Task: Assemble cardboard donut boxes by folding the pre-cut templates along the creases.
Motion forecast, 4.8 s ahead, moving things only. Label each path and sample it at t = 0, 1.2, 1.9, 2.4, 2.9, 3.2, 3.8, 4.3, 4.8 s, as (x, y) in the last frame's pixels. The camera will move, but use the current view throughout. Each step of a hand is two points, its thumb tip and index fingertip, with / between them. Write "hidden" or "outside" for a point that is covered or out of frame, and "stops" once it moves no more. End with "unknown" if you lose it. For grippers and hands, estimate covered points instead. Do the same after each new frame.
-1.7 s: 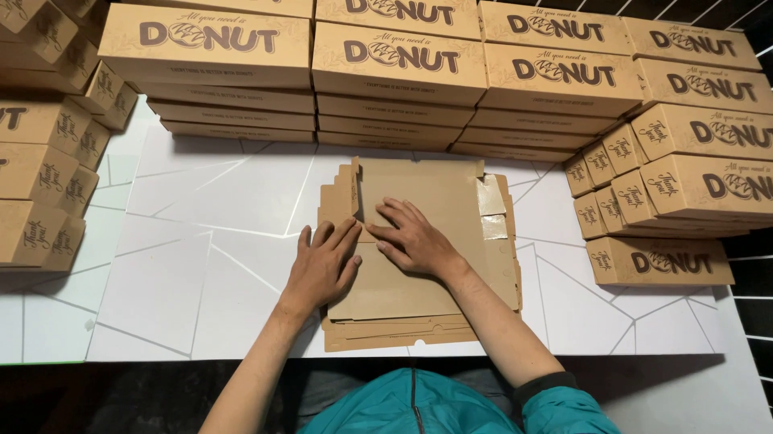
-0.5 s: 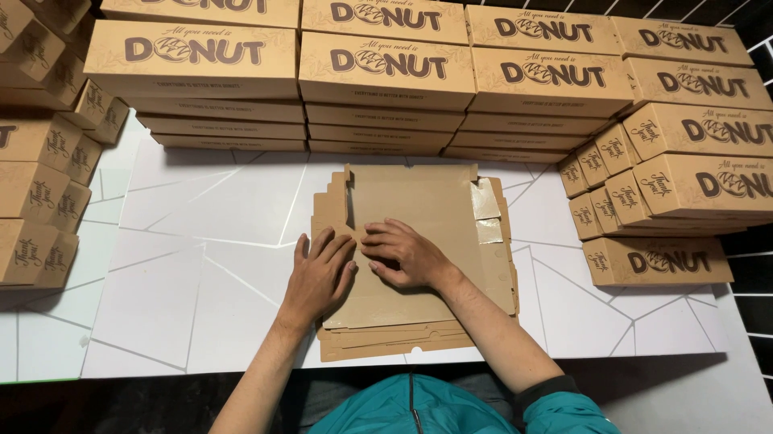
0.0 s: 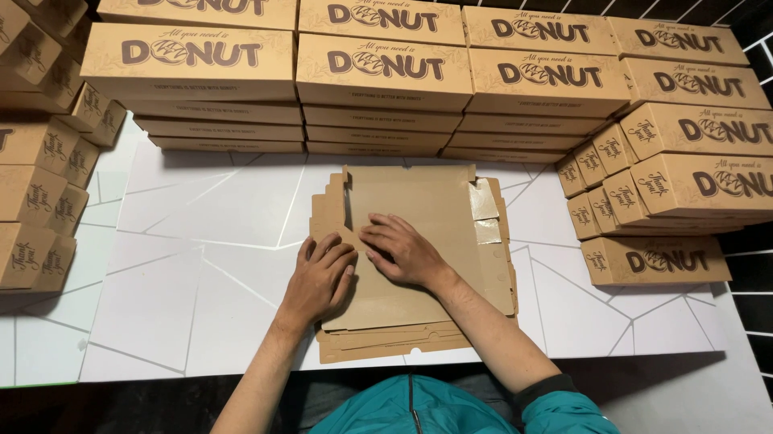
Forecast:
left hand: (353, 268)/(356, 253) (323, 252)/(321, 247) (350, 307)/(359, 279) (338, 317)/(353, 277) (349, 304)/(353, 290) (341, 291)/(348, 271) (341, 309)/(348, 297) (338, 313)/(346, 302) (313, 318)/(315, 314)
right hand: (367, 257)/(360, 243) (371, 248)/(364, 234) (369, 262)/(355, 246) (359, 272)/(353, 262) (360, 270)/(359, 263) (356, 290)/(359, 285) (360, 269)/(361, 263) (361, 269)/(358, 252) (358, 279)/(349, 271)

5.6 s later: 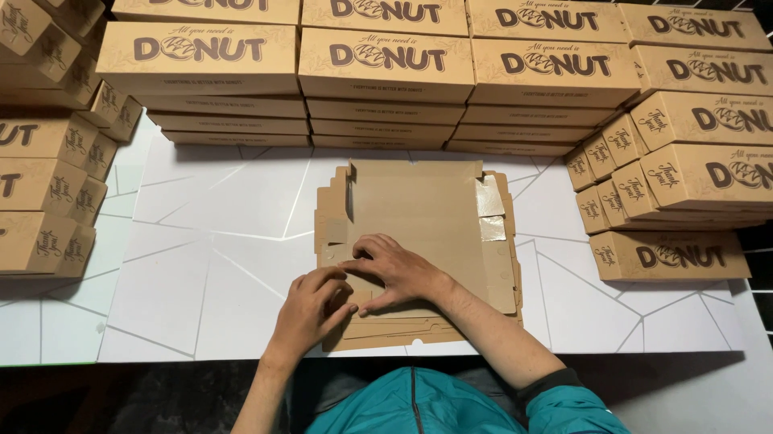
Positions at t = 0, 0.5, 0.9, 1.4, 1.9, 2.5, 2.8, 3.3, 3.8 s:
left hand: (353, 306)/(345, 292) (353, 312)/(349, 291) (350, 294)/(345, 289) (352, 298)/(347, 291) (359, 315)/(348, 292) (353, 311)/(348, 294) (324, 309)/(341, 287) (395, 212)/(392, 188) (452, 203)/(450, 192)
right hand: (360, 314)/(340, 265) (356, 300)/(346, 267) (361, 311)/(346, 268) (359, 293)/(347, 268) (359, 293)/(348, 268) (364, 268)/(349, 253) (372, 258)/(358, 242) (494, 176)/(498, 159) (486, 176)/(482, 159)

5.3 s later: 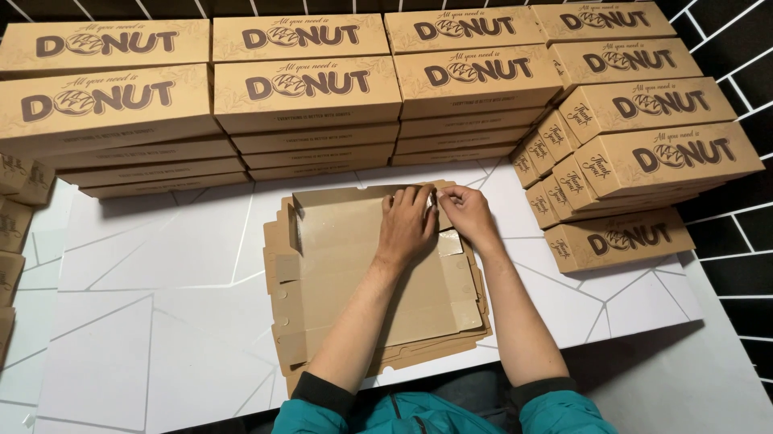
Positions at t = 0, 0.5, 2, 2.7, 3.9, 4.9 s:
left hand: (435, 210)/(434, 187) (431, 213)/(434, 188) (423, 250)/(420, 228) (285, 212)/(297, 201) (284, 212)/(287, 215) (287, 207)/(293, 209)
right hand: (441, 197)/(436, 193) (443, 193)/(439, 202) (428, 200)/(429, 187) (430, 204)/(434, 182) (298, 213)/(291, 198) (299, 208)/(296, 199)

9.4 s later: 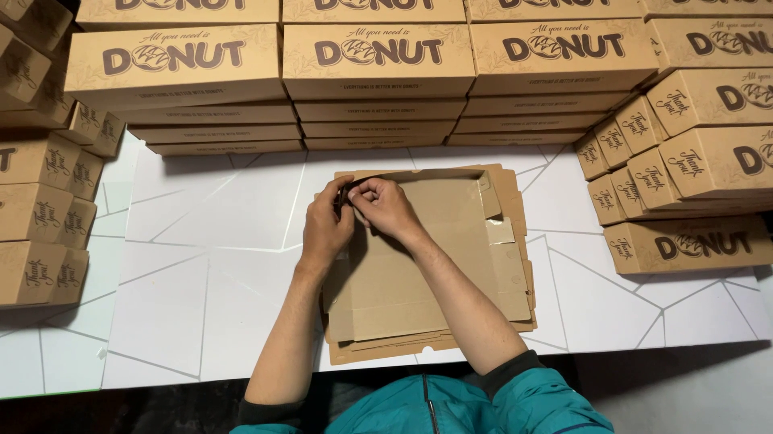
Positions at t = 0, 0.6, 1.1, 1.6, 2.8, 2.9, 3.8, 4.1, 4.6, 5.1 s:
brown cardboard donut box template: (419, 254) (418, 255) (419, 253) (422, 247) (423, 251) (423, 251) (434, 242) stops
left hand: (341, 209)/(351, 179) (341, 199)/(344, 178) (337, 196)/(335, 198) (342, 186)/(339, 186) (494, 327)/(487, 285) (518, 339)/(497, 285) (527, 294)/(516, 276) (530, 293)/(518, 278) (523, 291)/(517, 276) (522, 289)/(516, 282)
right hand: (355, 198)/(352, 197) (350, 204)/(349, 196) (352, 248)/(347, 216) (502, 246)/(525, 216) (526, 272)/(525, 242) (523, 280)/(519, 261) (524, 277)/(517, 277) (527, 277)/(519, 278) (527, 282)/(522, 281) (525, 290)/(519, 275)

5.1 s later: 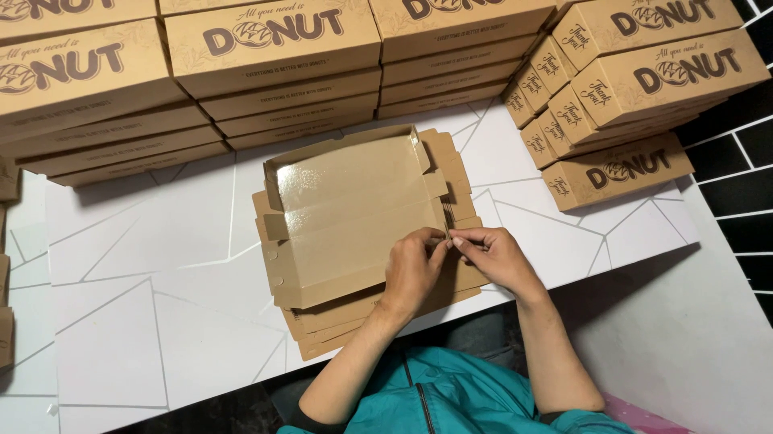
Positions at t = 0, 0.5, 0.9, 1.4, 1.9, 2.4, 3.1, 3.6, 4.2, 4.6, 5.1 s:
brown cardboard donut box template: (359, 216) (354, 220) (354, 214) (353, 217) (353, 212) (353, 203) (357, 197) (360, 192) stops
left hand: (447, 242)/(443, 236) (438, 256)/(445, 242) (355, 277)/(337, 258) (282, 300)/(278, 284) (295, 280)/(263, 261) (298, 281)/(298, 272) (297, 273)/(304, 267) (305, 274)/(308, 268) (303, 274)/(310, 268) (308, 276)/(309, 271) (314, 278)/(311, 269)
right hand: (454, 242)/(447, 230) (450, 241)/(447, 228) (448, 242)/(450, 237) (447, 236)/(448, 230) (398, 252)/(399, 244) (302, 287)/(302, 287) (309, 285)/(303, 266) (313, 281)/(305, 261) (315, 282)/(306, 263) (316, 280)/(306, 262) (320, 278)/(310, 263)

